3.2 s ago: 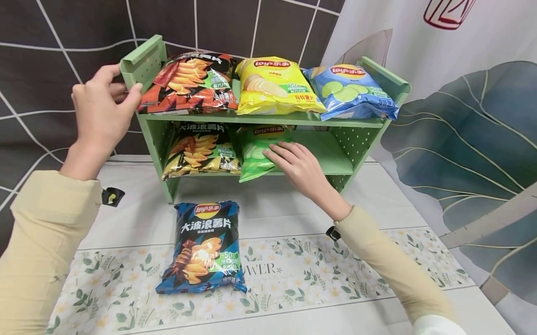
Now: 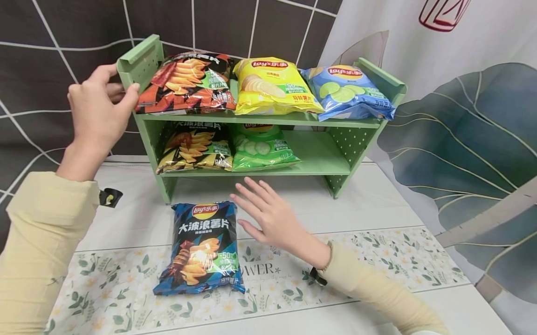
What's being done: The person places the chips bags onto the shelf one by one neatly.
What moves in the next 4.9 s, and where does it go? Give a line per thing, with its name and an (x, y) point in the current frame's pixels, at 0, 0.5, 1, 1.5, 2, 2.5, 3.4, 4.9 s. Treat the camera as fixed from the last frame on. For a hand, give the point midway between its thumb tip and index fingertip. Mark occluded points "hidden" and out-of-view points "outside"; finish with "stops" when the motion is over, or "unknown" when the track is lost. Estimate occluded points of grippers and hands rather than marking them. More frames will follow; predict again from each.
black and blue chips bag: (201, 248) (201, 248) (201, 248) (201, 248) (201, 248) (201, 247) (202, 243) (251, 218)
right hand: (237, 209) (214, 244) (202, 269) (201, 275) (204, 276) (205, 268) (217, 254) (278, 224)

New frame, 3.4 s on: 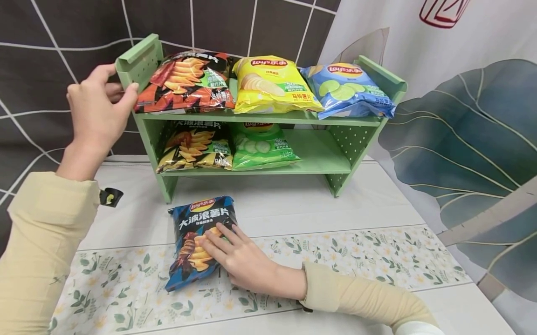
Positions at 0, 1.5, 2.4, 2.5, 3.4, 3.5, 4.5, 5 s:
black and blue chips bag: (202, 242) (250, 218) (307, 211) (315, 206) (346, 160) (345, 158) (329, 152) (326, 151)
right hand: (217, 253) (278, 222) (339, 221) (349, 218) (374, 170) (372, 168) (349, 155) (343, 154)

